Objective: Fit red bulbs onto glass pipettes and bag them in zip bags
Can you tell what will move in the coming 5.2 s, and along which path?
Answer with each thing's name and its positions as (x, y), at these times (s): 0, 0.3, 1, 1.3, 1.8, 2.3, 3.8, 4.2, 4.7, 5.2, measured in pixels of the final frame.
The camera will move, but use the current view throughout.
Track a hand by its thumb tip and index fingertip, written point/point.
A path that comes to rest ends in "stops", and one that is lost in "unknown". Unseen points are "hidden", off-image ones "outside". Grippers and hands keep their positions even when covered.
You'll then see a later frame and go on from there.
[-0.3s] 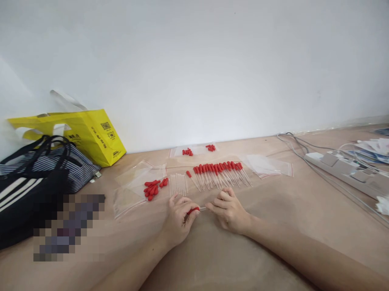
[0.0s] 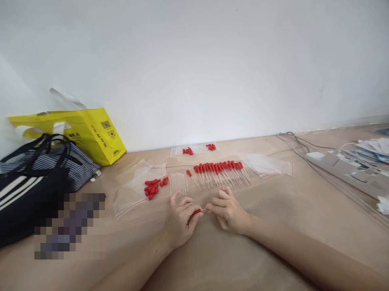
red rubber bulb: (196, 213) (195, 210) (192, 204) (191, 185) (192, 171) stops
glass pipette: (207, 210) (207, 208) (206, 203) (202, 191) (196, 177) hidden hidden hidden hidden hidden
red rubber bulb: hidden hidden hidden hidden (158, 188) (157, 182) (195, 202) (195, 203) (196, 210) (197, 213)
glass pipette: hidden hidden hidden hidden hidden (184, 185) (209, 201) (207, 205) (208, 208) (208, 210)
left hand: (201, 212)/(202, 216) (202, 212)/(202, 210) (196, 204)/(197, 207) (179, 192)/(177, 185) (162, 186)/(161, 184) (159, 183)/(157, 183) (194, 204)/(198, 202) (196, 203)/(199, 205) (200, 210)/(201, 213) (201, 212)/(203, 215)
right hand: (214, 210)/(208, 212) (210, 207)/(206, 209) (209, 205)/(203, 202) (208, 195)/(203, 193) (195, 179)/(196, 179) (186, 183)/(190, 184) (215, 201)/(214, 204) (212, 207)/(210, 210) (218, 209)/(211, 210) (212, 211)/(209, 214)

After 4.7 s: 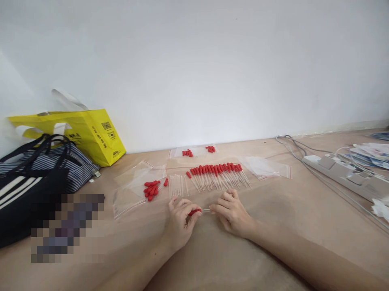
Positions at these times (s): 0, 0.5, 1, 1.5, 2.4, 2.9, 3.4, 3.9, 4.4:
red rubber bulb: (196, 212) (196, 215) (197, 215) (194, 209) (192, 171) stops
glass pipette: (207, 210) (207, 212) (207, 213) (204, 209) (195, 180) (197, 183) (197, 183) hidden hidden
red rubber bulb: (166, 183) (166, 183) (166, 183) (166, 183) (166, 183) (164, 182) (185, 207) (187, 212) (184, 207)
left hand: (199, 212)/(200, 214) (200, 214)/(202, 217) (200, 216)/(200, 220) (196, 210)/(199, 213) (157, 191)/(154, 185) (165, 181)/(162, 185) (182, 207)/(181, 205) (168, 192)/(165, 196) (156, 202)/(154, 204)
right hand: (217, 210)/(210, 212) (211, 212)/(209, 216) (209, 212)/(209, 217) (210, 212)/(206, 212) (196, 182)/(197, 185) (201, 187)/(202, 187) (219, 198)/(220, 202) (212, 203)/(212, 204) (179, 211)/(181, 208)

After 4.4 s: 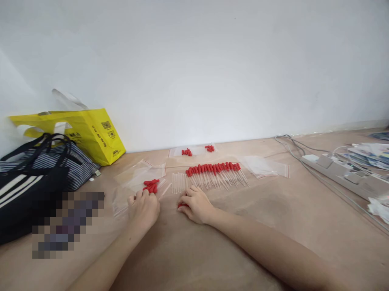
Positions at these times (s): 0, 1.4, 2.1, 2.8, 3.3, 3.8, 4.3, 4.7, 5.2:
red rubber bulb: (182, 205) (213, 200) (213, 205) (210, 208) (213, 204) (212, 209) (213, 197) (208, 191) (228, 165)
glass pipette: (164, 190) (200, 203) (201, 206) (200, 209) (200, 206) (201, 209) (201, 202) (200, 201) hidden
left hand: (155, 200)/(153, 203) (195, 204)/(198, 206) (197, 206)/(202, 209) (197, 208)/(202, 212) (195, 206)/(197, 210) (196, 209)/(200, 214) (195, 203)/(199, 208) (199, 205)/(203, 209) (160, 190)/(158, 184)
right hand: (178, 209)/(179, 206) (212, 202)/(208, 202) (208, 206)/(206, 209) (202, 210)/(205, 212) (209, 207)/(206, 207) (207, 210)/(208, 211) (204, 206)/(207, 197) (202, 199)/(205, 203) (225, 169)/(226, 170)

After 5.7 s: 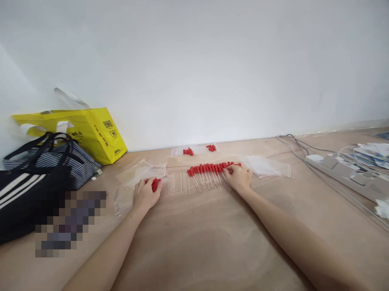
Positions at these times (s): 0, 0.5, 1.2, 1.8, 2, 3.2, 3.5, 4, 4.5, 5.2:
red rubber bulb: hidden (165, 184) (173, 187) (181, 191) (195, 209) (196, 205) (195, 207) (198, 214) (198, 211) (196, 210)
glass pipette: hidden hidden (191, 183) (211, 204) (210, 203) (208, 204) (207, 208) (209, 212) (208, 210) (207, 209)
clear zip bag: (148, 175) (154, 176) (159, 180) stops
left hand: (160, 183)/(156, 179) (171, 182)/(169, 180) (169, 188)/(171, 188) (180, 193)/(180, 192) (193, 211)/(195, 210) (198, 206)/(200, 207) (199, 208)/(200, 210) (203, 213)/(203, 216) (203, 211)/(204, 214) (198, 209)/(194, 218)
right hand: (227, 170)/(227, 171) (198, 185)/(199, 187) (194, 183)/(198, 187) (220, 205)/(220, 201) (214, 207)/(215, 202) (213, 206)/(209, 208) (214, 209)/(208, 209) (216, 211)/(212, 213) (212, 209)/(208, 211) (213, 208)/(211, 211)

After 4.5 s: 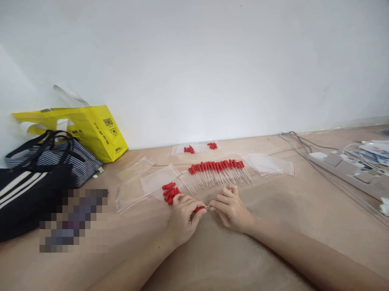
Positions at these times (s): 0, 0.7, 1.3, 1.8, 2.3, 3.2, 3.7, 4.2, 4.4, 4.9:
red rubber bulb: (199, 209) (197, 208) (229, 171) hidden hidden hidden hidden hidden hidden hidden
red rubber bulb: hidden hidden hidden (173, 189) (183, 193) (196, 207) (194, 201) (196, 207) stops
glass pipette: hidden hidden hidden (190, 187) (195, 187) (205, 202) (208, 200) (208, 207) stops
left hand: (204, 209)/(205, 212) (199, 207)/(196, 216) (169, 187)/(169, 182) (182, 199)/(175, 189) (182, 195)/(181, 194) (199, 207)/(200, 208) (195, 203)/(198, 198) (199, 207)/(201, 209) (201, 210)/(202, 212) (204, 210)/(204, 209)
right hand: (213, 207)/(210, 209) (214, 206)/(213, 209) (226, 171)/(226, 172) (192, 191)/(197, 192) (197, 188)/(199, 192) (211, 202)/(215, 203) (214, 200)/(215, 202) (214, 207)/(211, 210) (215, 209)/(212, 212) (212, 208)/(209, 210)

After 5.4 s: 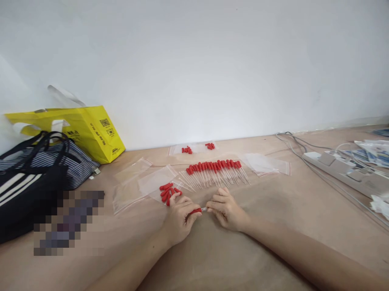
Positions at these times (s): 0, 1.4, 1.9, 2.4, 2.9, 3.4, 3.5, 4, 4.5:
red rubber bulb: hidden (177, 193) (180, 191) (189, 201) (187, 205) (191, 200) (192, 201) (194, 201) (197, 210)
glass pipette: hidden (189, 185) (196, 189) (204, 193) (206, 204) (209, 197) (208, 197) (205, 203) (206, 210)
left hand: (200, 212)/(201, 216) (179, 194)/(179, 191) (180, 192)/(184, 192) (188, 208)/(190, 209) (190, 206)/(192, 201) (192, 201)/(195, 200) (193, 201)/(197, 199) (193, 201)/(198, 201) (197, 209)/(203, 213)
right hand: (209, 209)/(206, 212) (192, 188)/(196, 190) (199, 186)/(198, 187) (204, 189)/(206, 189) (215, 206)/(219, 199) (215, 196)/(216, 199) (215, 197)/(212, 199) (210, 205)/(205, 205) (216, 209)/(207, 210)

